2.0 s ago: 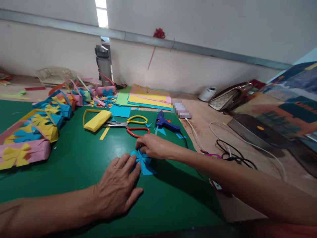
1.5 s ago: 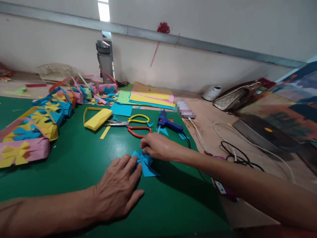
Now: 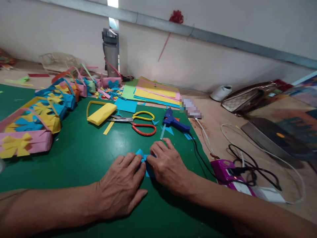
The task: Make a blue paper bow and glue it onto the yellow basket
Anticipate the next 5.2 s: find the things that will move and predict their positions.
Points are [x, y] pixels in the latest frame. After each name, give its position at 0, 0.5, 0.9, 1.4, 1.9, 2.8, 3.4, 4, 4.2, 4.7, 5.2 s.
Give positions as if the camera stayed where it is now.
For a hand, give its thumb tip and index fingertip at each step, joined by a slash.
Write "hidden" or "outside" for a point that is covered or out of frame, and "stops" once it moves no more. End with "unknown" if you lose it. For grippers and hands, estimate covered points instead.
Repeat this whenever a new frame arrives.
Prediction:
blue paper bow: [145, 161] [145, 160] [145, 159] [148, 162] [145, 159] [142, 162] [142, 162] [145, 163] [145, 175] [152, 156] [155, 155]
left hand: [146, 190]/[146, 164] [146, 189]/[146, 164] [146, 190]/[146, 164] [144, 189]/[146, 165] [143, 188]/[147, 164] [139, 184]/[148, 169] [140, 178]/[149, 172] [135, 141]/[136, 138] [137, 144]/[137, 139] [157, 154]/[151, 154] [163, 156]/[155, 159]
right hand: [150, 157]/[149, 162] [150, 160]/[149, 163] [152, 164]/[148, 160] [166, 158]/[154, 155] [154, 166]/[145, 157] [150, 169]/[144, 156] [150, 170]/[143, 158] [154, 153]/[150, 139] [152, 158]/[145, 140] [164, 146]/[162, 129] [159, 154]/[164, 160]

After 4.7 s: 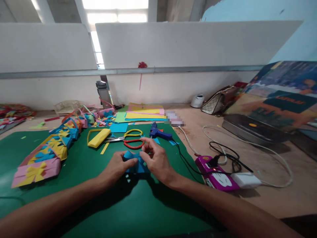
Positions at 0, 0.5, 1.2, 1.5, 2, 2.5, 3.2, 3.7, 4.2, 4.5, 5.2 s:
blue paper bow: [135, 161] [138, 160] [137, 161] [138, 161] [135, 161] [127, 167] [124, 172] stops
yellow paper basket: [99, 138] [99, 138] [99, 138] [99, 138] [99, 138] [101, 136] [102, 138] [102, 131] [104, 135] [103, 133] [112, 135]
left hand: [139, 159]/[137, 161] [142, 158]/[138, 163] [140, 160]/[138, 161] [140, 159]/[139, 160] [119, 147]/[117, 151] [93, 130]/[96, 133] [92, 128]/[93, 130] [96, 126]/[96, 119] [95, 128]/[93, 125] [88, 126]/[90, 122] [93, 127]/[94, 117]
right hand: [143, 151]/[139, 139] [141, 158]/[145, 163] [141, 159]/[146, 164] [140, 160]/[144, 165] [141, 158]/[145, 162] [135, 161]/[138, 165] [137, 156]/[135, 149] [134, 151]/[133, 140] [122, 141]/[122, 136] [126, 144]/[123, 139] [119, 144]/[118, 130]

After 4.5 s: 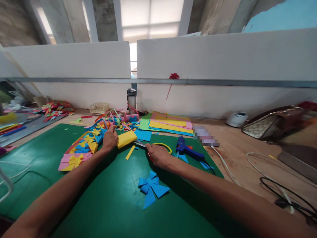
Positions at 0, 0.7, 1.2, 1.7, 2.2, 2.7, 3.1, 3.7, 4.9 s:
yellow paper basket: [127, 138] [141, 145] [156, 168] [162, 175] [158, 170] [157, 179] [154, 167] [154, 166] [164, 160]
scissors with red and yellow handles: [148, 147] [160, 158] stops
left hand: [116, 130]/[117, 126] [127, 136]/[130, 126] [151, 177]/[152, 159] [155, 188]/[159, 160] [151, 160]/[156, 167] [150, 159]/[155, 169] [150, 157]/[152, 160] [146, 153]/[146, 150] [152, 161]/[145, 164]
right hand: [149, 155]/[147, 149] [147, 156]/[146, 140] [166, 170]/[168, 165] [172, 176]/[172, 171] [171, 172]/[165, 158] [173, 169]/[164, 167] [179, 162]/[178, 162] [171, 171]/[173, 178] [177, 162]/[181, 173]

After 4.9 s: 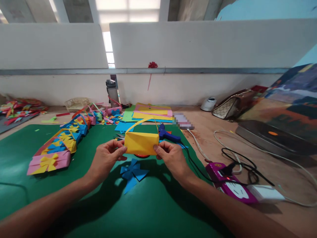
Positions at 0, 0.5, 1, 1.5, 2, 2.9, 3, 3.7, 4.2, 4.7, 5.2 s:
yellow paper basket: [142, 143] [141, 144] [140, 146] [140, 148] [138, 149] [133, 159] [135, 161] [141, 161] [150, 152] [149, 148] [145, 153]
left hand: [129, 145]/[124, 150] [130, 147]/[124, 152] [128, 146]/[124, 149] [128, 144]/[124, 147] [132, 145]/[137, 144] [136, 156]/[141, 154] [139, 159]/[144, 154] [140, 163]/[147, 147] [128, 143]/[128, 140] [137, 147]/[142, 142] [137, 154]/[136, 155]
right hand: [153, 143]/[158, 153] [151, 146]/[156, 153] [149, 150]/[156, 158] [150, 151]/[154, 160] [142, 160]/[147, 170] [140, 166]/[141, 162] [140, 168]/[142, 160] [139, 167]/[144, 140] [145, 153]/[157, 132] [147, 156]/[153, 130] [144, 160]/[148, 132]

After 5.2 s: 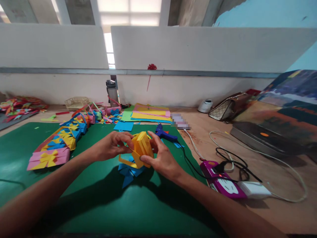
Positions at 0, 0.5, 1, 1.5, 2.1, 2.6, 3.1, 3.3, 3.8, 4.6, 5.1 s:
yellow paper basket: [142, 149] [140, 150] [140, 150] [140, 153] [140, 156] [139, 155] [141, 151] [142, 150] [144, 149] [146, 145] [139, 155]
left hand: [135, 151]/[134, 152] [135, 149]/[131, 150] [137, 147]/[133, 148] [136, 148]/[132, 149] [136, 149]/[133, 147] [135, 146]/[139, 137] [133, 143]/[136, 135] [135, 151]/[132, 149] [137, 154]/[133, 158] [129, 135]/[130, 137] [137, 149]/[146, 153]
right hand: [141, 157]/[146, 131] [145, 152]/[147, 135] [145, 155]/[143, 156] [146, 156]/[146, 161] [144, 159]/[144, 164] [143, 159]/[145, 164] [144, 155]/[146, 160] [145, 154]/[147, 159] [144, 155]/[146, 161] [149, 147]/[152, 151] [142, 155]/[143, 162]

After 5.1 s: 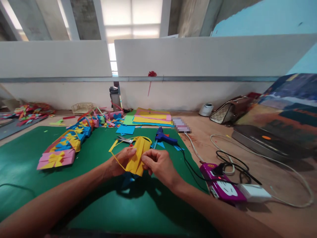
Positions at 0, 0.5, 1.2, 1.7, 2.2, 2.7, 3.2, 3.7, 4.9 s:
yellow paper basket: [138, 156] [130, 160] [128, 169] [139, 151] [137, 153] [135, 152] [133, 161] [132, 160] [135, 163]
left hand: [137, 150]/[145, 155] [130, 143]/[141, 160] [136, 150]/[142, 162] [138, 162]/[141, 156] [134, 153]/[137, 145] [131, 148]/[136, 140] [130, 143]/[143, 157] [127, 158]/[141, 157] [131, 177]/[144, 163]
right hand: [142, 156]/[142, 162] [137, 165]/[136, 152] [136, 168]/[130, 156] [141, 160]/[139, 143] [138, 168]/[136, 143] [138, 167]/[137, 142] [147, 157]/[136, 147] [140, 167]/[138, 145] [145, 158]/[141, 149]

